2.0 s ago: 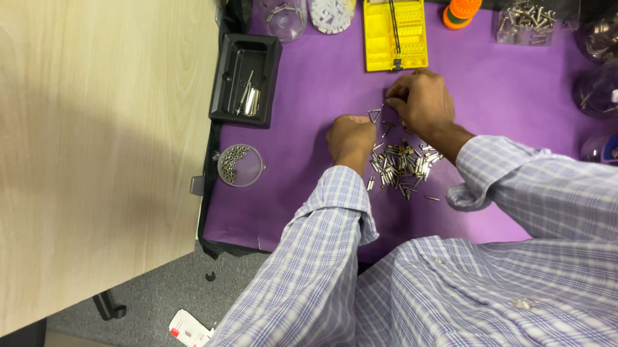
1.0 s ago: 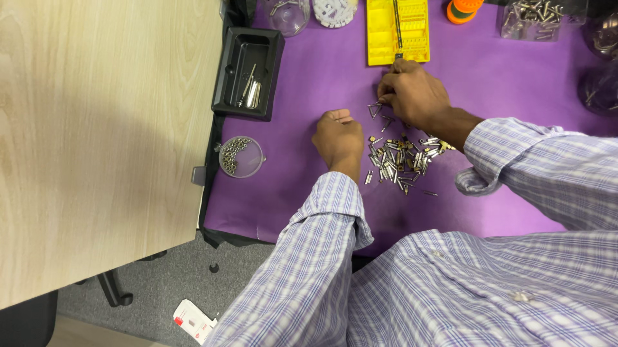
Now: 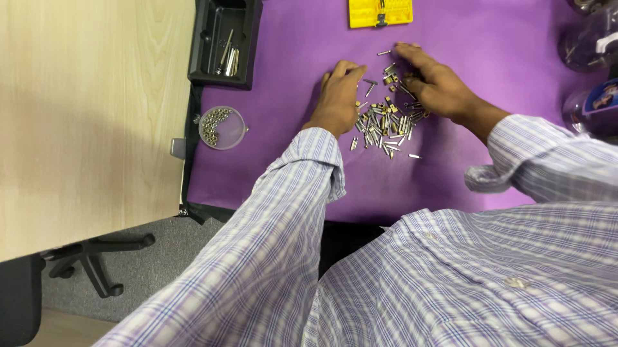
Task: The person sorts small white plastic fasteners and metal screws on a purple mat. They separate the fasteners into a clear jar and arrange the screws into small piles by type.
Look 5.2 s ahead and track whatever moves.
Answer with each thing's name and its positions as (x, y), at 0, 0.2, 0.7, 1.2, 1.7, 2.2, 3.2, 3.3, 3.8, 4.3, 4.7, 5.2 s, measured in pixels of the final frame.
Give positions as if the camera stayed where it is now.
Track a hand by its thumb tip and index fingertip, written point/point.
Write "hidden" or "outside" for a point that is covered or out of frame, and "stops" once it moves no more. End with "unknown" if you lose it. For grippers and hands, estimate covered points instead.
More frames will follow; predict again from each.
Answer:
pile of metal pins and brass standoffs: (388, 116) (390, 116) (391, 101) (395, 116) (399, 133) (434, 117) (445, 117) (444, 117) (437, 110) (414, 104) (410, 105) (399, 104)
left hand: (353, 113)/(364, 68) (364, 111)/(374, 86) (364, 114)/(357, 70) (371, 130)/(350, 92) (386, 132)/(374, 104) (396, 143)/(373, 111) (411, 125)/(414, 97) (424, 131)/(420, 99) (406, 128)/(391, 98) (408, 132)/(395, 95) (429, 161)/(427, 123) (419, 164)/(427, 130)
right hand: (411, 84)/(398, 51) (419, 91)/(390, 74) (409, 79)/(403, 42) (379, 85)/(361, 61) (387, 144)/(376, 107) (433, 144)/(473, 79) (448, 132)/(463, 103) (447, 131)/(454, 102) (450, 169)/(465, 116) (442, 131)/(448, 105) (442, 134)/(441, 109) (449, 133)/(440, 111)

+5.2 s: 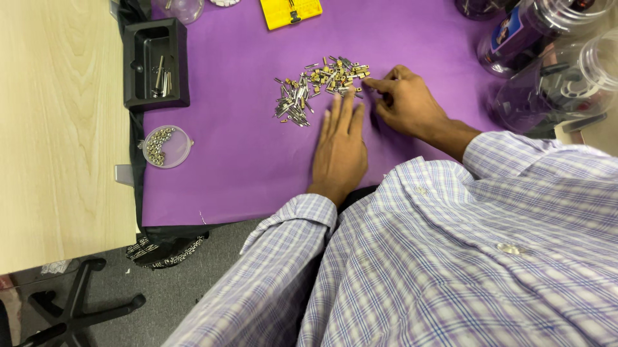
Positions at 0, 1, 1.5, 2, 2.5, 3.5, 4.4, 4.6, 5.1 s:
pile of metal pins and brass standoffs: (319, 85) (323, 78) (314, 96) (321, 96) (327, 78) (327, 75) (320, 79) (319, 82) (319, 84)
left hand: (357, 138)/(355, 103) (375, 87)/(377, 70) (368, 74)/(371, 58) (350, 105)/(348, 76) (361, 115)/(352, 70) (357, 117)/(343, 86) (350, 118)/(354, 91) (340, 114)/(336, 73) (338, 104)/(334, 60)
right hand: (378, 102)/(364, 82) (403, 55)/(393, 56) outside (376, 93)/(372, 65) (389, 79)/(391, 50) (381, 100)/(383, 93) (383, 77)/(380, 68) (386, 85)/(381, 62) (376, 89)/(374, 71)

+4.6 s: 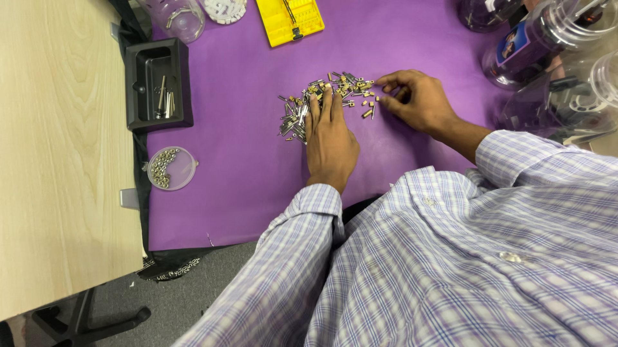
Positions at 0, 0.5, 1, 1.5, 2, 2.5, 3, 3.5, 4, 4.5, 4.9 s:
pile of metal pins and brass standoffs: (319, 102) (319, 104) (313, 103) (325, 99) (331, 99) stops
long brass standoff: hidden hidden (374, 106) (439, 85) hidden hidden hidden hidden hidden hidden hidden
long brass standoff: (367, 114) (367, 114) (367, 114) (389, 108) (412, 102) (432, 96) (426, 99) (429, 94) (456, 86) (455, 87) (457, 81)
left hand: (340, 132)/(334, 94) (338, 122)/(333, 81) (358, 119)/(352, 98) (369, 122)/(361, 109) (401, 106)/(391, 107) (412, 120)/(407, 97) (413, 124)/(417, 89) (416, 127)/(424, 91) (418, 133)/(429, 120) (418, 135)/(430, 125) (420, 138)/(431, 128)
right hand: (384, 102)/(378, 81) (374, 107)/(371, 90) (373, 112)/(375, 102) (438, 88)/(445, 86) (429, 107)/(434, 100) (437, 108)/(446, 105) (429, 109)/(438, 100) (428, 100)/(436, 93) (457, 90)/(474, 80) (454, 89)/(471, 70) (454, 86)/(461, 74)

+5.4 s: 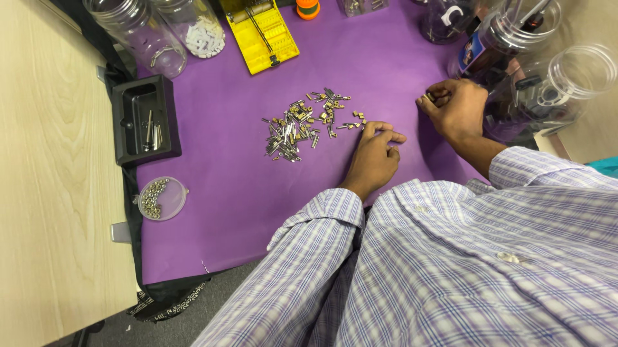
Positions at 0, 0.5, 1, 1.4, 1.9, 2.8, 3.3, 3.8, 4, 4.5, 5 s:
pile of metal pins and brass standoffs: (301, 122) (301, 122) (301, 122) (292, 131) (291, 132) (298, 121) (298, 121) (298, 121) (298, 121) (295, 121) (293, 125)
short brass standoff: hidden hidden hidden hidden (324, 133) (397, 114) (420, 112) (429, 104) (428, 107) (426, 114) (426, 114)
left hand: (393, 151)/(402, 142) (395, 148)/(403, 140) (344, 142)/(338, 125) (324, 139)/(300, 117) (325, 134)/(315, 128) (382, 145)/(378, 119) (379, 147)/(384, 123) (372, 151)/(373, 128) (361, 152)/(353, 126) (298, 145)/(284, 121) (304, 145)/(316, 122)
right hand: (421, 99)/(432, 91) (421, 101)/(431, 91) (369, 144)/(375, 127) (348, 127)/(343, 112) (328, 138)/(322, 121) (399, 122)/(402, 111) (418, 115)/(426, 110) (425, 104)/(435, 104) (392, 117)/(403, 116) (345, 141)/(353, 137) (346, 142)/(353, 137)

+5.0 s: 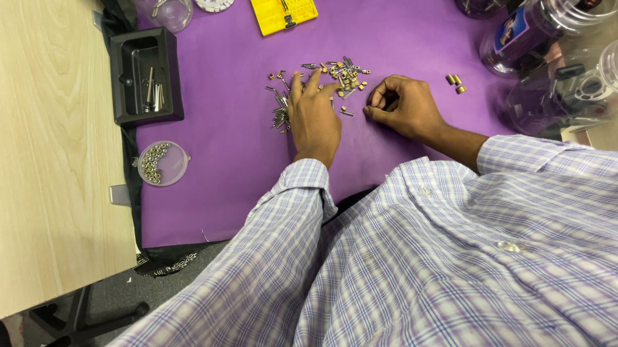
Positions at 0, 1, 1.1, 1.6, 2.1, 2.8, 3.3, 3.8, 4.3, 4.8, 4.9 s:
short brass standoff: hidden (366, 100) (379, 96) (439, 77) (438, 76) (442, 78) stops
brass standoff: hidden hidden hidden hidden hidden hidden hidden hidden (355, 97) (369, 106) (380, 106)
left hand: (324, 111)/(339, 87) (367, 109)/(360, 99) (373, 105)/(366, 96) (362, 118)/(365, 106) (361, 119)/(366, 107) (313, 117)/(305, 103) (298, 104)/(287, 88) (295, 107)/(291, 99) (355, 92)/(352, 90) (364, 108)/(363, 96) (372, 108)/(372, 98)
right hand: (368, 111)/(377, 106) (370, 104)/(374, 99) (379, 99)/(382, 96) (441, 72)/(448, 71) (429, 99)/(434, 97) (388, 107)/(392, 85) (339, 104)/(337, 88) (324, 107)/(324, 97) (357, 94)/(350, 88) (399, 111)/(392, 95) (381, 115)/(383, 100)

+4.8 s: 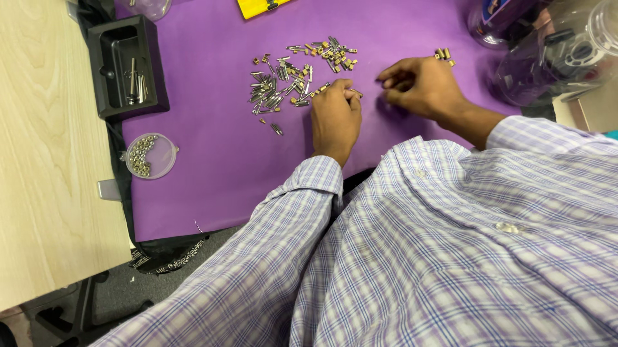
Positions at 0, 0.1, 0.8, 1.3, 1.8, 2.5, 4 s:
brass standoff: (357, 93) (369, 93) (440, 70) (445, 69) (441, 72) (441, 72) hidden
left hand: (354, 96)/(352, 83) (362, 95)/(362, 85) (366, 95)/(372, 92) (359, 103)/(369, 96) (305, 115)/(285, 93) (316, 86)/(314, 86) (351, 103)/(355, 68)
right hand: (390, 97)/(383, 81) (372, 102)/(373, 87) (440, 71)/(446, 78) (447, 72)/(452, 71) (350, 116)/(344, 96) (355, 80)/(358, 58) (377, 67)/(387, 54)

